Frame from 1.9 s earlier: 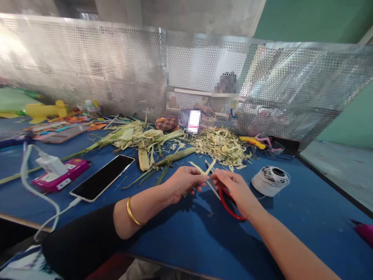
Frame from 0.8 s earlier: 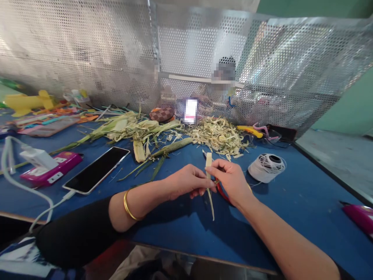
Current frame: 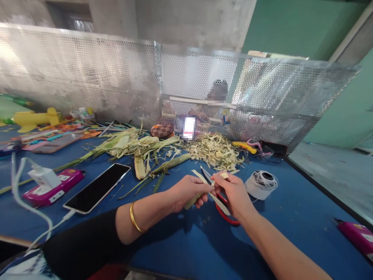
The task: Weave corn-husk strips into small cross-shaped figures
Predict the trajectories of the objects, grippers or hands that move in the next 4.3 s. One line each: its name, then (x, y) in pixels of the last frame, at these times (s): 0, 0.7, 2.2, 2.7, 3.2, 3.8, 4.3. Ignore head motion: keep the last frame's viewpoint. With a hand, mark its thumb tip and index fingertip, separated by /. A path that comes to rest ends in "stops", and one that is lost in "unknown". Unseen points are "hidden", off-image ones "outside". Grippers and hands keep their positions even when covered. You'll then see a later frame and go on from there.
woven corn-husk strips: (211, 189) (216, 154) (217, 163) (222, 176) (221, 175) (218, 173) (219, 178)
left hand: (218, 187)/(213, 195) (223, 155)/(223, 160) (221, 159)/(217, 169) (226, 175)/(225, 182) (227, 173)/(225, 181) (223, 169)/(220, 178) (226, 177)/(219, 188)
right hand: (211, 174)/(212, 180) (214, 168)/(212, 175) (224, 162)/(223, 174) (225, 163)/(223, 165) (224, 161)/(222, 163) (225, 163)/(225, 164) (223, 167)/(225, 173)

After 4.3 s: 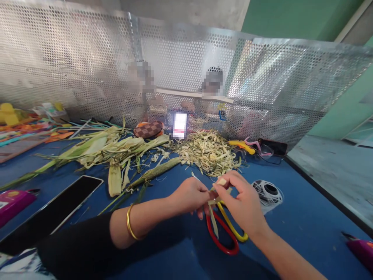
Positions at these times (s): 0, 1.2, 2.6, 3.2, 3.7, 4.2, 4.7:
woven corn-husk strips: (212, 198) (207, 181) (208, 177) (215, 188) (215, 186) stops
left hand: (221, 196)/(212, 210) (215, 177)/(210, 184) (209, 178)/(207, 181) (217, 191)/(218, 197) (216, 188)/(214, 186) (211, 184)/(207, 182) (214, 185)/(209, 183)
right hand: (217, 184)/(220, 192) (214, 187)/(207, 185) (211, 196)/(199, 189) (220, 181)/(218, 190) (219, 182)/(217, 189) (220, 178)/(219, 178) (216, 181)/(218, 185)

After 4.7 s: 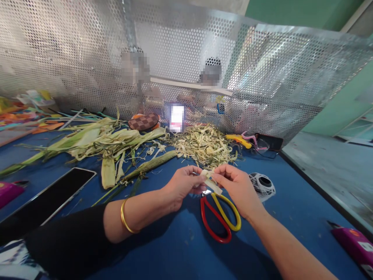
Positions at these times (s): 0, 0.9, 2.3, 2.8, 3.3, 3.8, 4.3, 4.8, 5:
woven corn-husk strips: (210, 178) (209, 182) (210, 200) (210, 192) (208, 186) (203, 175) (204, 175) (203, 172) (203, 170)
left hand: (209, 177)/(204, 176) (211, 182)/(210, 177) (225, 203)/(216, 209) (220, 196)/(213, 200) (217, 190)/(208, 194) (210, 175)/(203, 181) (212, 172)/(207, 176) (212, 175)/(203, 179) (211, 172)/(202, 176)
right hand: (212, 174)/(213, 178) (211, 179)/(212, 176) (208, 178)/(209, 185) (210, 172)/(211, 178) (215, 171)/(215, 177) (201, 190)/(196, 186) (205, 195)/(195, 191) (204, 182)/(209, 196) (207, 180)/(211, 195)

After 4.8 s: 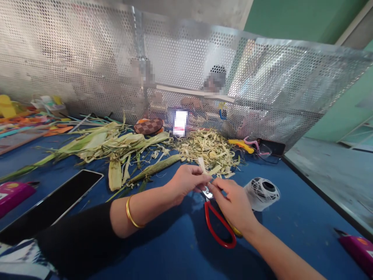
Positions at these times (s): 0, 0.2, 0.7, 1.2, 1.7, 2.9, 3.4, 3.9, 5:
woven corn-husk strips: (208, 176) (208, 174) (212, 182) (215, 198) (212, 184) (209, 173) (208, 175) (208, 177) (212, 197)
left hand: (217, 178)/(208, 182) (216, 176)/(207, 179) (220, 186)/(211, 191) (224, 198)/(211, 206) (219, 175)/(210, 190) (216, 176)/(211, 172) (214, 175)/(210, 171) (214, 177)/(211, 179) (221, 196)/(208, 204)
right hand: (209, 185)/(214, 199) (212, 183)/(217, 198) (218, 175)/(219, 184) (213, 180)/(217, 188) (221, 170)/(218, 177) (209, 184)/(214, 198) (211, 184)/(215, 197) (209, 185)/(213, 197) (217, 176)/(217, 187)

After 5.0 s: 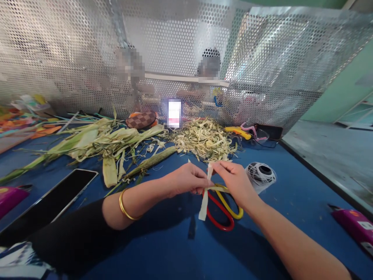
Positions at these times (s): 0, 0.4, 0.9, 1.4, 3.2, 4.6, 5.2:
woven corn-husk strips: (208, 185) (206, 165) (205, 165) (210, 175) (203, 163) (208, 176) (204, 163)
left hand: (216, 184)/(204, 192) (202, 149)/(202, 161) (210, 165)/(209, 166) (217, 176)/(209, 182) (206, 160)/(210, 163) (214, 182)/(214, 183) (208, 160)/(208, 165)
right hand: (212, 164)/(212, 175) (214, 166)/(215, 175) (212, 166)/(211, 173) (213, 165)/(218, 176) (210, 168)/(206, 174) (213, 165)/(213, 168) (214, 165)/(212, 167)

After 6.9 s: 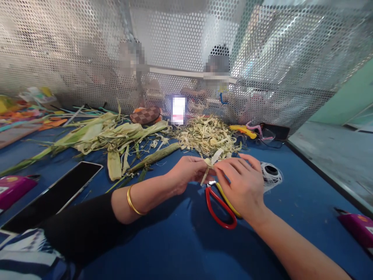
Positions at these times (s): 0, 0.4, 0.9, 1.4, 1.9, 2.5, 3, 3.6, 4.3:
left hand: (214, 168)/(215, 171) (218, 169)/(216, 167) (218, 164)/(213, 166) (220, 170)/(219, 169) (208, 160)/(206, 162) (215, 172)/(218, 169) (217, 166)/(208, 166) (215, 165)/(210, 167) (211, 166)/(208, 166)
right hand: (219, 168)/(215, 172) (218, 168)/(218, 171) (210, 174)/(205, 176) (217, 166)/(217, 174) (219, 169)/(208, 166) (219, 164)/(224, 171) (215, 165)/(220, 173) (214, 164)/(217, 172) (216, 162)/(216, 169)

